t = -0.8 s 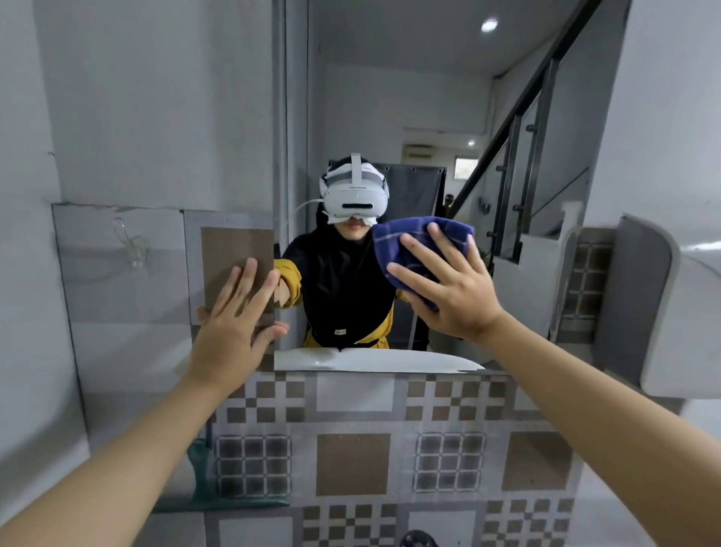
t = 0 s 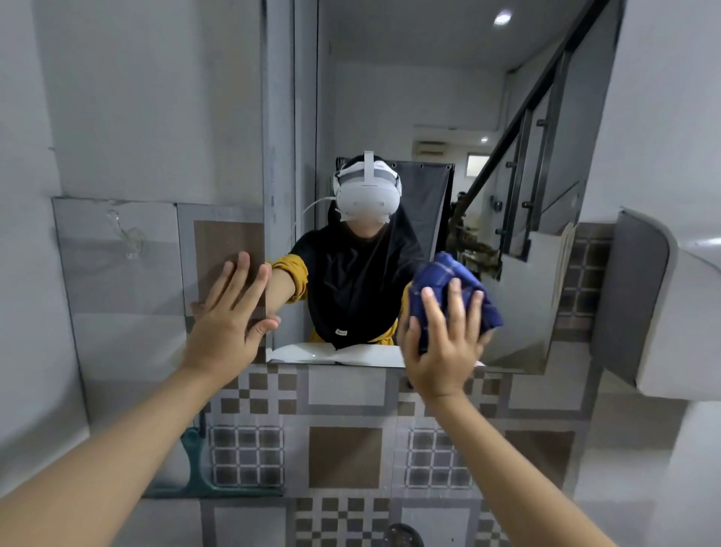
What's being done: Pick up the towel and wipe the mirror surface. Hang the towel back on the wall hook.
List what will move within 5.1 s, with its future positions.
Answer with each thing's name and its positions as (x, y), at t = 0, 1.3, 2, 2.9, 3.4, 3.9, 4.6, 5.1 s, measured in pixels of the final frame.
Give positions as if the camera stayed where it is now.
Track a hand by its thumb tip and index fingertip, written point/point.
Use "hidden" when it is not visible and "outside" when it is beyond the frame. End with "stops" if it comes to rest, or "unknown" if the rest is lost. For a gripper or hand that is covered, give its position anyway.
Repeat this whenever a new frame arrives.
blue plaid towel: (452, 300) (526, 327) (295, 336) (143, 437) (35, 486) (48, 426) (120, 261) (118, 283)
left hand: (279, 315)/(263, 265) (270, 361)/(242, 283) (242, 337)/(230, 280) (127, 354)/(112, 334) (79, 360)/(69, 348) (44, 333)/(26, 336) (82, 185)/(93, 187) (84, 230)/(97, 216)
right hand: (414, 310)/(426, 284) (501, 337)/(519, 311) (265, 349)/(283, 315) (181, 393)/(168, 368) (67, 385)/(79, 379) (55, 363)/(69, 346) (103, 211)/(120, 190) (120, 221)/(138, 216)

